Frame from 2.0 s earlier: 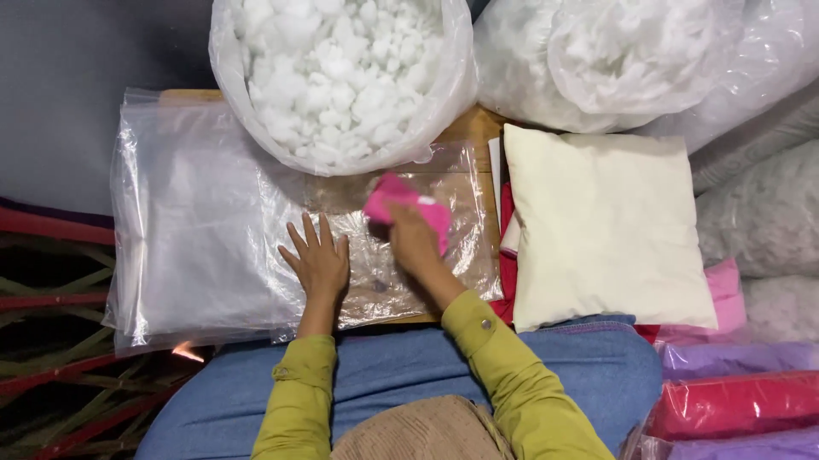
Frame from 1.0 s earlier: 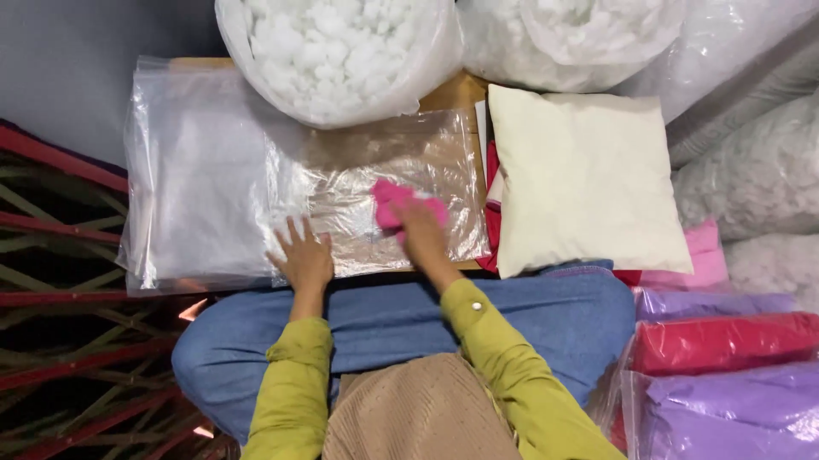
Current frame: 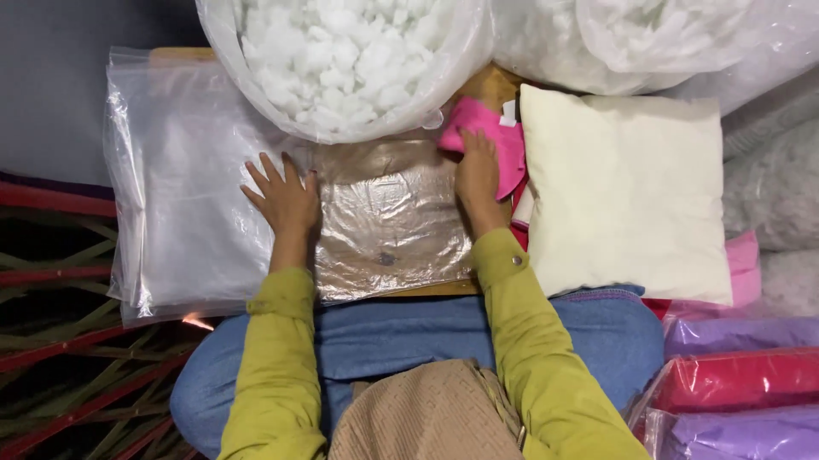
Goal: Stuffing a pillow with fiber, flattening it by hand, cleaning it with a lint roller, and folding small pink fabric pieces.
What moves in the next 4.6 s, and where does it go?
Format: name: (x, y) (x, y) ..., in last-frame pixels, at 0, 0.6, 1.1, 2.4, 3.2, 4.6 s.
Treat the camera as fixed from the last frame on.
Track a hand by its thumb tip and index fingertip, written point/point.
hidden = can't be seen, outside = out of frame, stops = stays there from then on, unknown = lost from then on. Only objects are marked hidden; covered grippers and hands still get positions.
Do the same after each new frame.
pink folded cloth: (485, 143) (423, 274) (674, 190) (677, 234) (677, 234) (352, 299)
clear plastic bag: (386, 215) (386, 215) (396, 214) (419, 305) (394, 237) (391, 205)
left hand: (318, 176)/(291, 155) (387, 273)/(360, 245) (420, 216)/(402, 187) (269, 311)/(290, 297) (377, 291)/(359, 267) (313, 262)/(288, 243)
right hand: (459, 164)/(453, 130) (435, 279)/(412, 262) (639, 213)/(628, 172) (673, 321)/(679, 316) (443, 273)/(455, 254) (362, 281)/(354, 263)

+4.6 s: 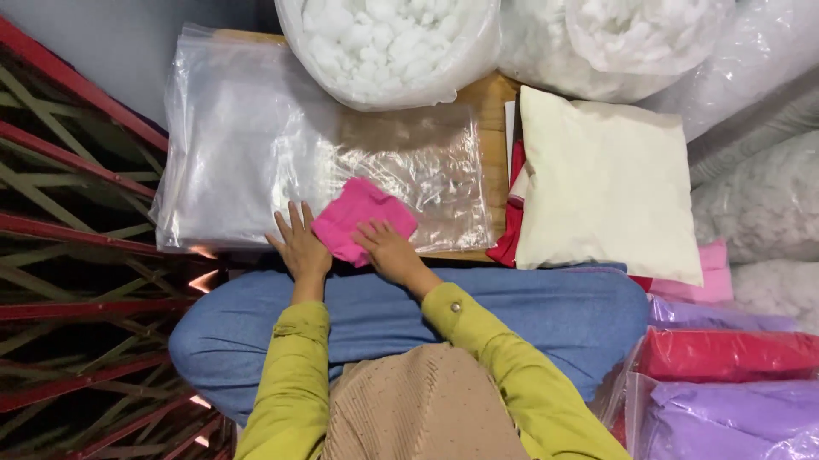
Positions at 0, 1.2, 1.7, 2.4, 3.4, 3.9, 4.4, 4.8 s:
pink folded cloth: (362, 220) (417, 110) (427, 128) (457, 198) (445, 128) (400, 104) (399, 171) (407, 217)
left hand: (324, 224)/(304, 206) (310, 140)/(300, 125) (330, 190)/(313, 171) (338, 233)/(323, 208) (324, 169)/(303, 145) (337, 147)/(326, 130) (362, 201)/(344, 179) (356, 232)/(340, 209)
right hand: (366, 246)/(361, 229) (396, 162)/(392, 142) (413, 179)/(409, 159) (439, 243)/(437, 215) (433, 179)/(432, 152) (394, 159)/(391, 147) (394, 211)/(397, 190) (389, 247)/(393, 223)

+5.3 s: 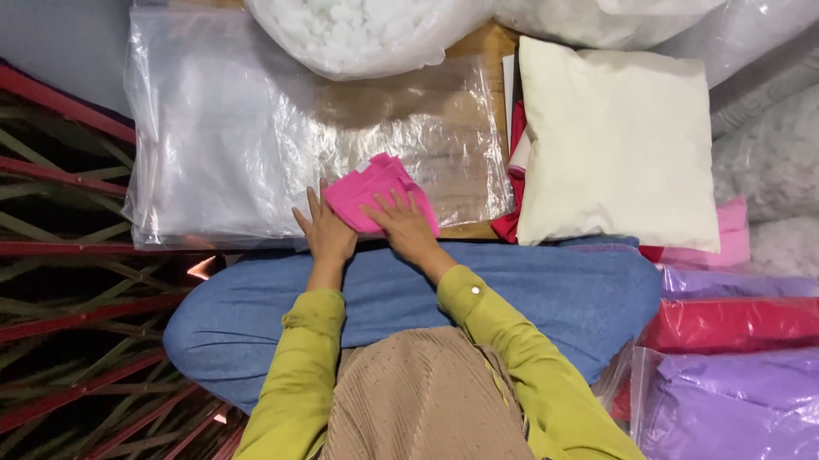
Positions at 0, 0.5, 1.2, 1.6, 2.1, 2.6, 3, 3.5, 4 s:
pink folded cloth: (380, 195) (432, 151) (363, 128) (410, 132) (409, 200) (476, 171) (460, 116) (480, 76) (438, 165)
left hand: (352, 209)/(331, 183) (320, 197)/(298, 175) (314, 124)/(297, 91) (349, 163)/(321, 135) (359, 213)/(336, 187) (339, 213)/(308, 192) (304, 151)/(271, 135) (299, 111)/(262, 94) (359, 175)/(327, 155)
right hand: (391, 222)/(372, 196) (422, 171)/(406, 150) (367, 134)/(356, 129) (415, 155)/(392, 126) (419, 232)/(397, 210) (457, 199)/(446, 171) (438, 150)/(427, 127) (471, 103)/(462, 67) (450, 199)/(430, 168)

